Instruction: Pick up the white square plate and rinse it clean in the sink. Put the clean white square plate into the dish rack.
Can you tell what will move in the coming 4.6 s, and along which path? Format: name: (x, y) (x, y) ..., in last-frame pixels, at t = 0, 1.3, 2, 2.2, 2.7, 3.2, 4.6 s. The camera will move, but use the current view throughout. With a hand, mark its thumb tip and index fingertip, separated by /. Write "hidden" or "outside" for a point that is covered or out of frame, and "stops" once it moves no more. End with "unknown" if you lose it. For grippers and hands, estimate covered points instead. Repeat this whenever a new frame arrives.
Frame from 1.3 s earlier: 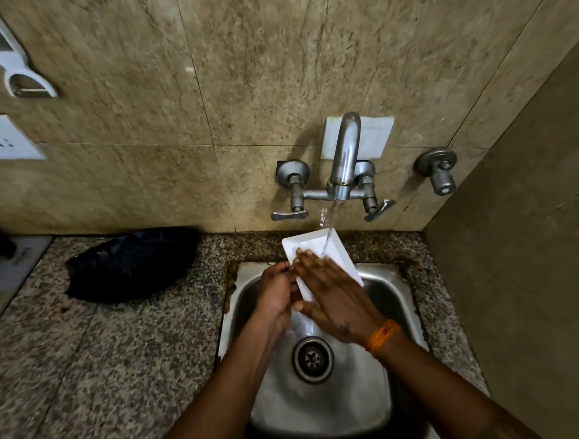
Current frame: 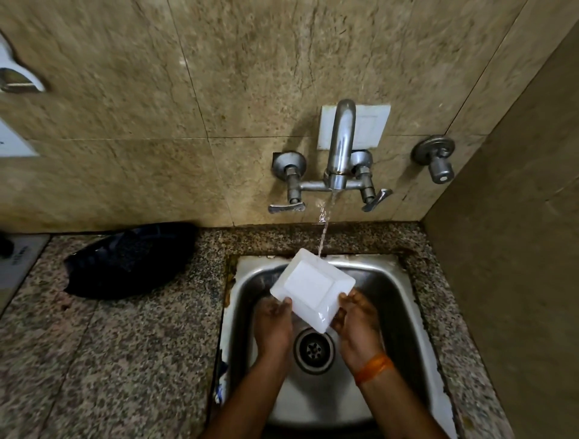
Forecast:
white square plate: (312, 289) (321, 272) (307, 282) (307, 293) (275, 292) outside outside
left hand: (286, 292)/(281, 293) (293, 273)/(299, 261) (277, 279)/(296, 261) (273, 291)/(301, 270) (240, 290)/(246, 274) outside outside
right hand: (338, 297)/(333, 284) (361, 297)/(354, 273) (365, 231)/(381, 189) (371, 253)/(383, 207) (301, 285)/(286, 272) outside outside

